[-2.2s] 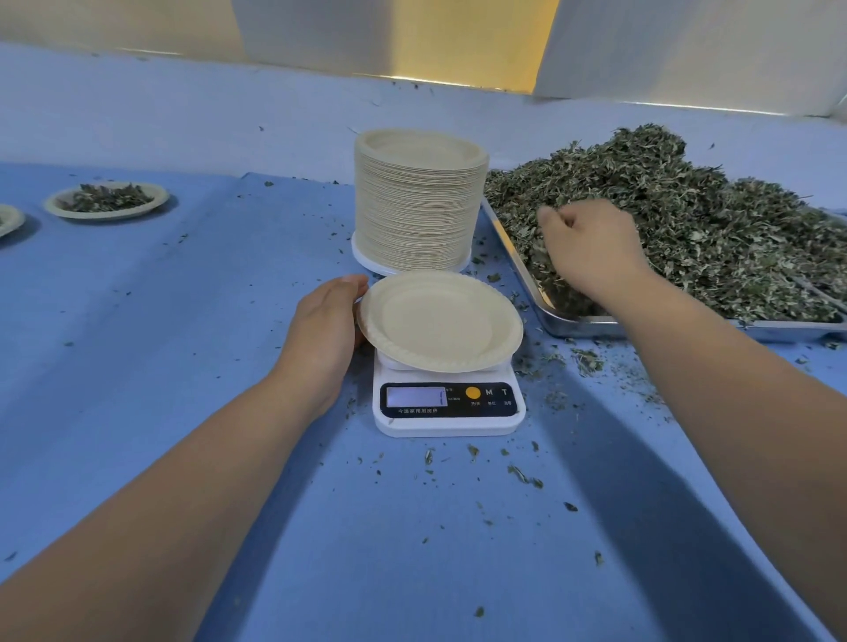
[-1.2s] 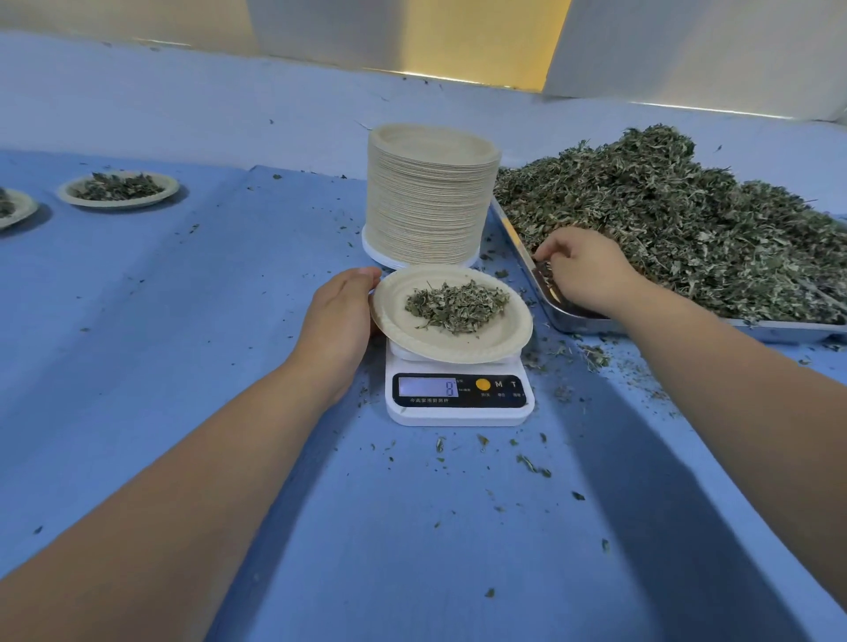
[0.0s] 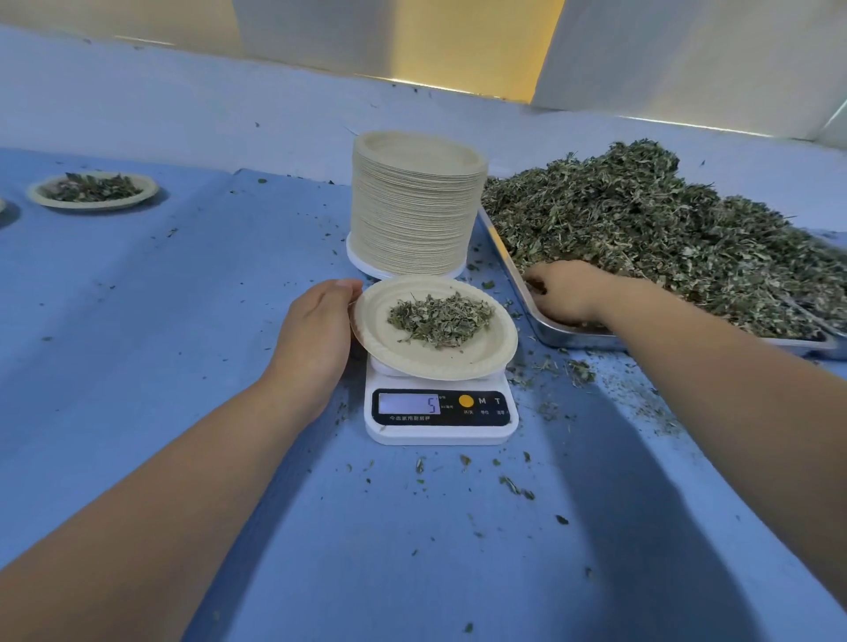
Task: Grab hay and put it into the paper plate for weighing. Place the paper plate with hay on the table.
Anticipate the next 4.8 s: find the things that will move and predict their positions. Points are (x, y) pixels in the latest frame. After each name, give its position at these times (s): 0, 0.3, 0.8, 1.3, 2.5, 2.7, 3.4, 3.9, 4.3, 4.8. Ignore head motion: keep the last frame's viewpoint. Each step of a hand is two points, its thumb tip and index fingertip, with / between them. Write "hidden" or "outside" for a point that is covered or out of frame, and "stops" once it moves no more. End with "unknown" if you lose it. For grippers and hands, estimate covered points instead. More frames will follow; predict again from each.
paper plate: (435, 327) (435, 327) (435, 327) (435, 327) (435, 327) (435, 327) (434, 326) (381, 321) (139, 337) outside
handful of hay: (441, 319) (441, 319) (441, 319) (441, 319) (441, 319) (441, 319) (431, 327) (375, 321) (137, 338) outside
left hand: (348, 288)/(372, 291) (348, 288)/(372, 286) (350, 288)/(376, 288) (350, 291)/(379, 296) (357, 286)/(377, 306) (357, 287)/(381, 303) (365, 283)/(377, 270) (290, 300)/(307, 271) (11, 326)/(35, 304) outside
right hand: (528, 295)/(526, 281) (548, 259)/(556, 262) (566, 208)/(565, 222) (392, 263)/(393, 268) (409, 235)/(414, 245) (505, 211)/(501, 219) (486, 308)/(495, 313) (422, 377)/(424, 353) (149, 404)/(198, 362) outside

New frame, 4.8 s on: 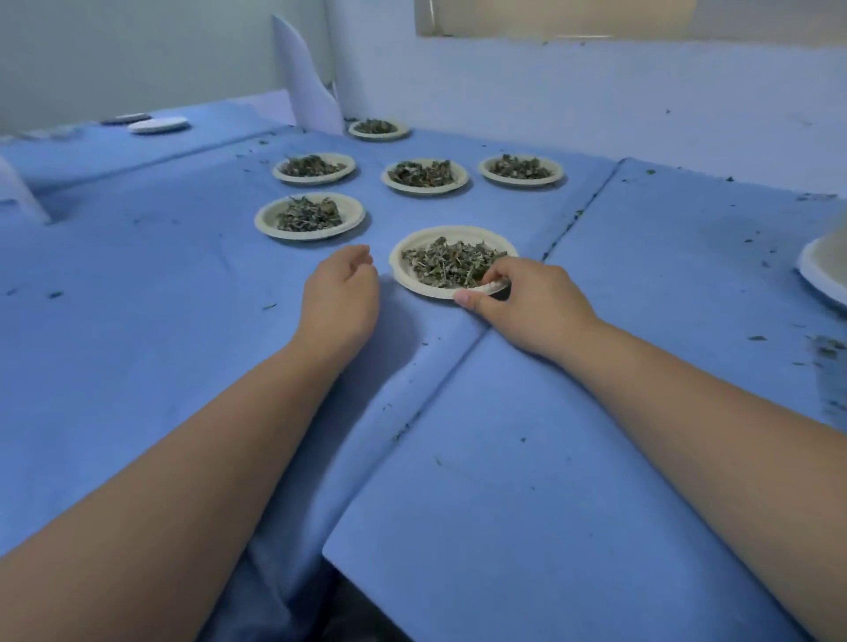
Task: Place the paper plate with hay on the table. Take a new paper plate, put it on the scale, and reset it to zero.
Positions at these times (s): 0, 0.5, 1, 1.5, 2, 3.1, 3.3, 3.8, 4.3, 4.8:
paper plate: (454, 262) (431, 225) (492, 231) stops
handful of hay: (453, 262) (430, 225) (490, 230) stops
left hand: (367, 272)/(369, 249) (389, 271)/(390, 245) (733, 210)/(739, 179) outside outside outside outside outside (817, 359)/outside outside
right hand: (456, 290)/(487, 291) (437, 243)/(472, 229) (823, 222)/(810, 210) outside outside outside outside outside outside outside

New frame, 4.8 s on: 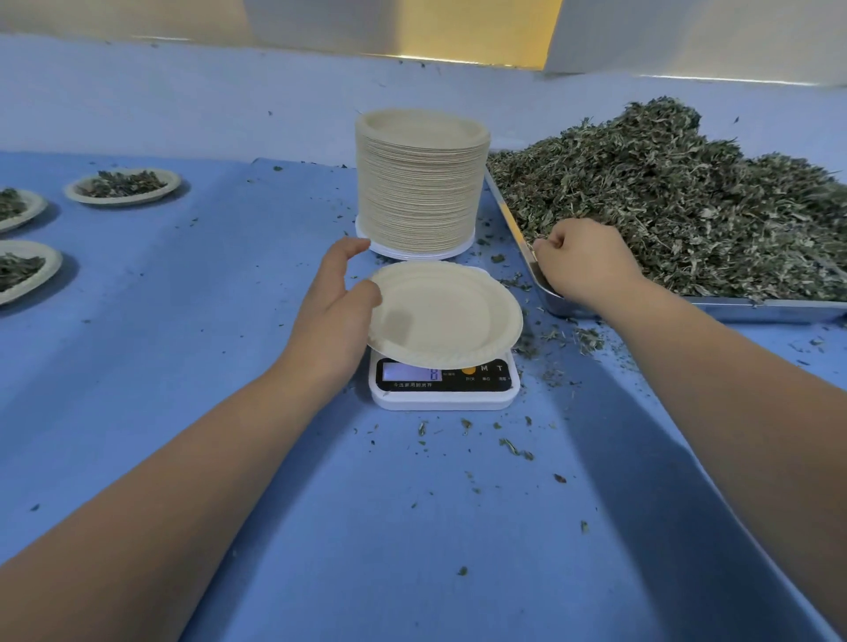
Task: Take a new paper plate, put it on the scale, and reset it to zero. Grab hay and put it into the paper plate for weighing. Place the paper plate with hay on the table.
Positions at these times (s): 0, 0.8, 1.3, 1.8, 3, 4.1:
paper plate: (441, 314) (436, 300) (436, 302) (436, 302) (436, 302) (105, 258)
handful of hay: hidden hidden hidden (419, 304) (436, 300) (101, 258)
left hand: (368, 290)/(372, 236) (360, 273)/(371, 242) (358, 274)/(372, 254) (358, 279)/(372, 255) (365, 267)/(362, 263) (38, 282)/(37, 283)
right hand: (546, 237)/(566, 258) (552, 215)/(567, 241) (525, 147)/(532, 184) (389, 247)/(407, 258) (514, 250)/(527, 281) (126, 283)/(170, 275)

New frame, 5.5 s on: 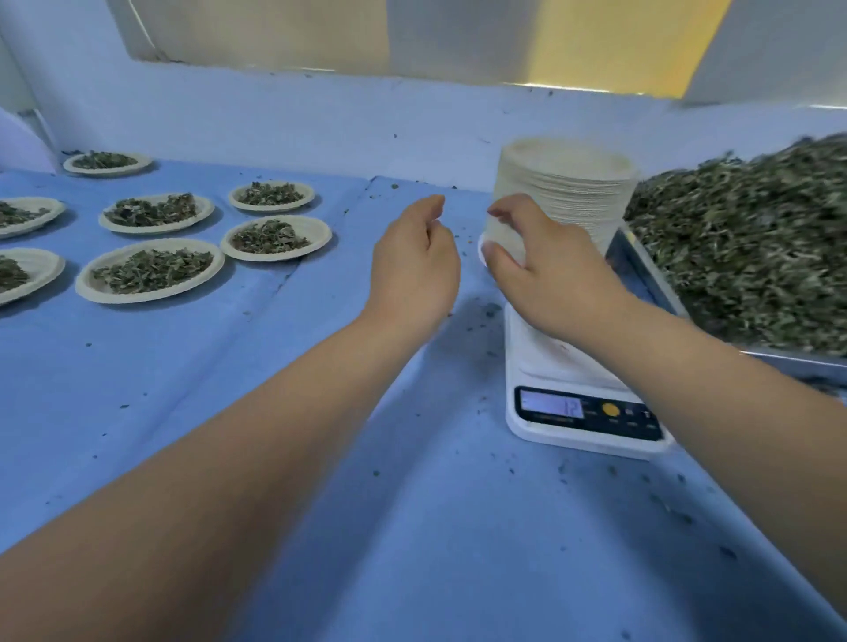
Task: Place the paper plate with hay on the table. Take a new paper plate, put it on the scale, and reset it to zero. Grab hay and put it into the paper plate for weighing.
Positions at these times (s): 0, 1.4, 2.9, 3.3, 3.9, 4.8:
paper plate: hidden (659, 157) (599, 339) stops
left hand: (431, 228)/(436, 197) (551, 174)/(576, 161) (524, 323)/(534, 267) (504, 296)/(521, 269) (493, 291)/(518, 274) (497, 284)/(519, 270)
right hand: (487, 242)/(492, 209) (706, 302)/(713, 339) (725, 285)/(733, 286) (701, 282)/(708, 297) (700, 269)/(710, 301) (572, 247)/(571, 263)

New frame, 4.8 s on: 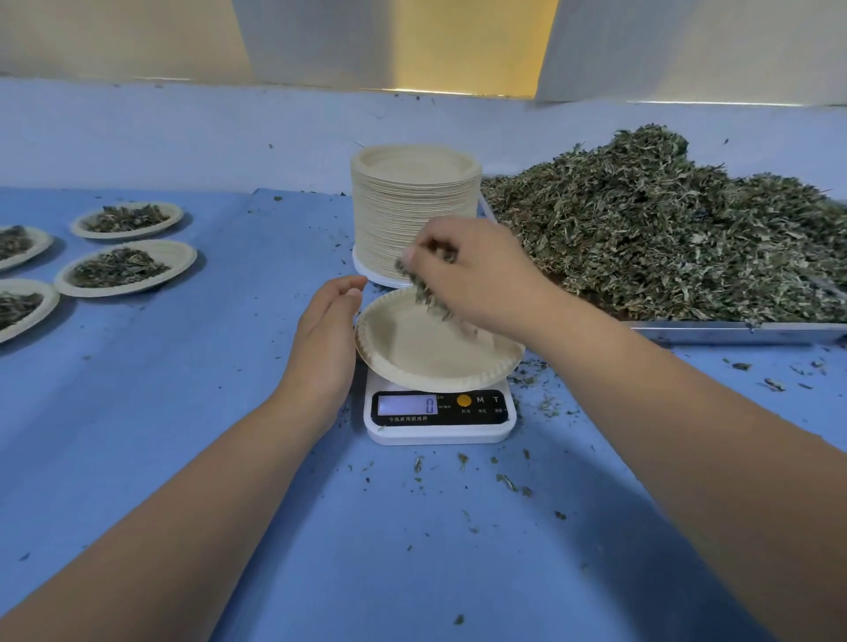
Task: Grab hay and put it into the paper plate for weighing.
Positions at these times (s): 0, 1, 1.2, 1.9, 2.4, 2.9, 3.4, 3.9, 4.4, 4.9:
handful of hay: (430, 281) (441, 331) stops
left hand: (349, 293)/(370, 276) (351, 292)/(375, 279) (351, 292)/(375, 280) (350, 292)/(373, 281) (349, 293)/(375, 283) (357, 291)/(380, 274) (397, 291)/(410, 278) (393, 322)/(414, 304) (391, 320)/(415, 294) (378, 315)/(395, 280)
right hand: (407, 250)/(408, 266) (529, 270)/(545, 253) (536, 274)/(547, 279) (534, 252)/(560, 254) (538, 205)/(548, 212) (395, 251)/(404, 254) (386, 268)/(405, 253) (508, 215)/(519, 218) (562, 277)/(564, 246) (563, 258)/(561, 250)

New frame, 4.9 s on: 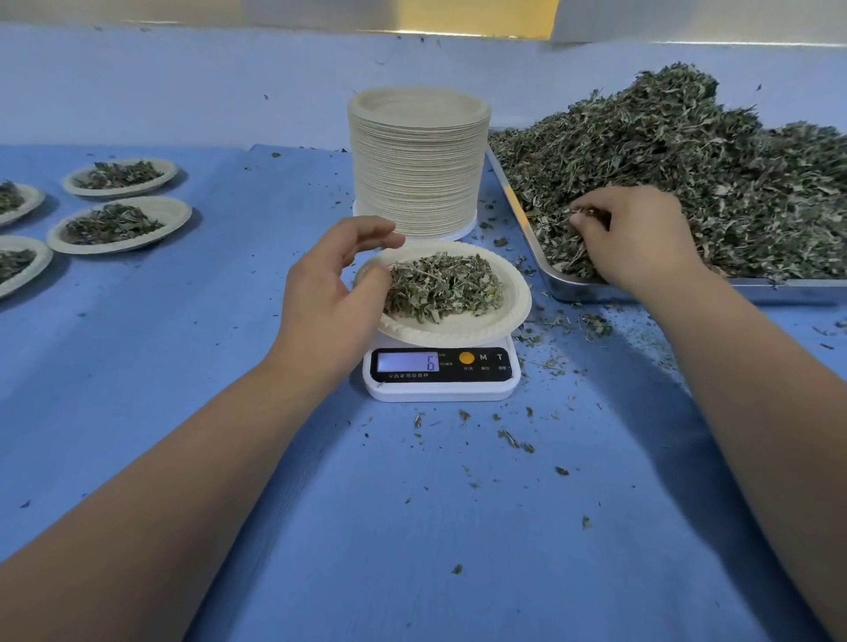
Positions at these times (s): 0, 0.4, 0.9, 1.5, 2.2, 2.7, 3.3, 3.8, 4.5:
left hand: (377, 269)/(395, 230) (369, 271)/(384, 234) (366, 268)/(388, 234) (414, 261)/(425, 229) (410, 277)/(425, 246) (417, 256)/(412, 220) (399, 255)/(401, 223) (396, 253)/(402, 222) (371, 251)/(379, 228)
right hand: (576, 211)/(573, 203) (582, 211)/(582, 208) (585, 190)/(583, 188) (458, 290)/(443, 276) (507, 268)/(499, 265) (494, 272)/(480, 247) (449, 242)/(445, 237) (480, 185)/(478, 170) (540, 262)/(532, 258)

